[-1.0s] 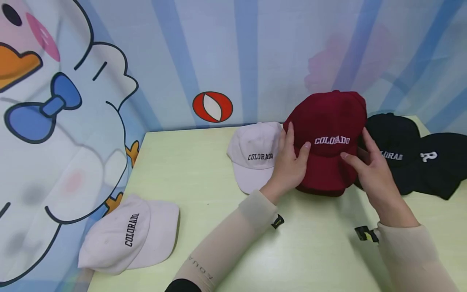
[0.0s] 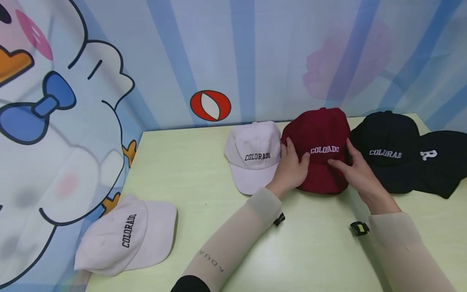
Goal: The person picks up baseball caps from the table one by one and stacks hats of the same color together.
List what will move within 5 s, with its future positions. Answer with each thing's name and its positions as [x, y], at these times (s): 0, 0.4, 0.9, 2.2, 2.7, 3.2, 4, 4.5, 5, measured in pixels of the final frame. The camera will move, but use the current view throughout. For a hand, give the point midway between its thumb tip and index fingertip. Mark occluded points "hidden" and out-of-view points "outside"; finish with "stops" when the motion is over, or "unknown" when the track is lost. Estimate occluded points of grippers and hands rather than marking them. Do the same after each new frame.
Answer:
white COLORADO cap: [126, 235] [126, 235] [126, 235] [126, 235] [126, 235] [130, 235] [153, 225] [197, 197] [236, 187]
left hand: [292, 145] [290, 149] [291, 155] [198, 184] [125, 203] [99, 225] [130, 190] [186, 157] [235, 144]
right hand: [331, 146] [328, 152] [334, 153] [243, 190] [201, 202] [185, 216] [199, 209] [228, 164] [247, 147]

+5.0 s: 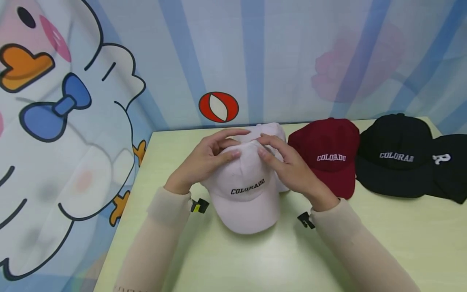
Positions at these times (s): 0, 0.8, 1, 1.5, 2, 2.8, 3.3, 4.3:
white COLORADO cap: [244, 186] [263, 164] [261, 162] [254, 165] [240, 168] stops
left hand: [243, 144] [247, 129] [245, 129] [232, 134] [214, 139] [221, 144] [221, 146] [238, 136]
right hand: [255, 147] [269, 132] [271, 134] [263, 139] [254, 145] [251, 148] [247, 156] [277, 150]

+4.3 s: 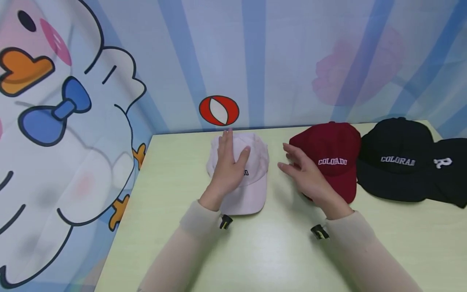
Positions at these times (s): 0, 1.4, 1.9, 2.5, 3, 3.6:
maroon COLORADO cap: [329, 160] [323, 164] [310, 167] stops
left hand: [239, 139] [295, 158] [283, 161] [295, 157] [338, 158] [350, 161]
right hand: [278, 153] [341, 155] [326, 158] [334, 161] [399, 153] [422, 152]

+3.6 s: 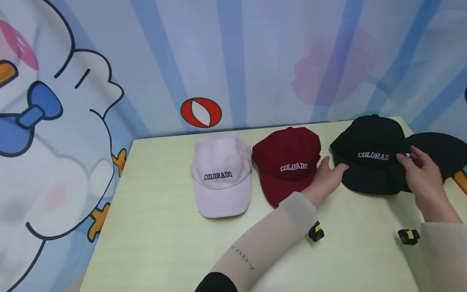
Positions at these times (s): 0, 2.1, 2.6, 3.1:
left hand: [329, 158] [391, 167] [402, 171] unknown
right hand: [395, 147] [446, 168] [440, 168] unknown

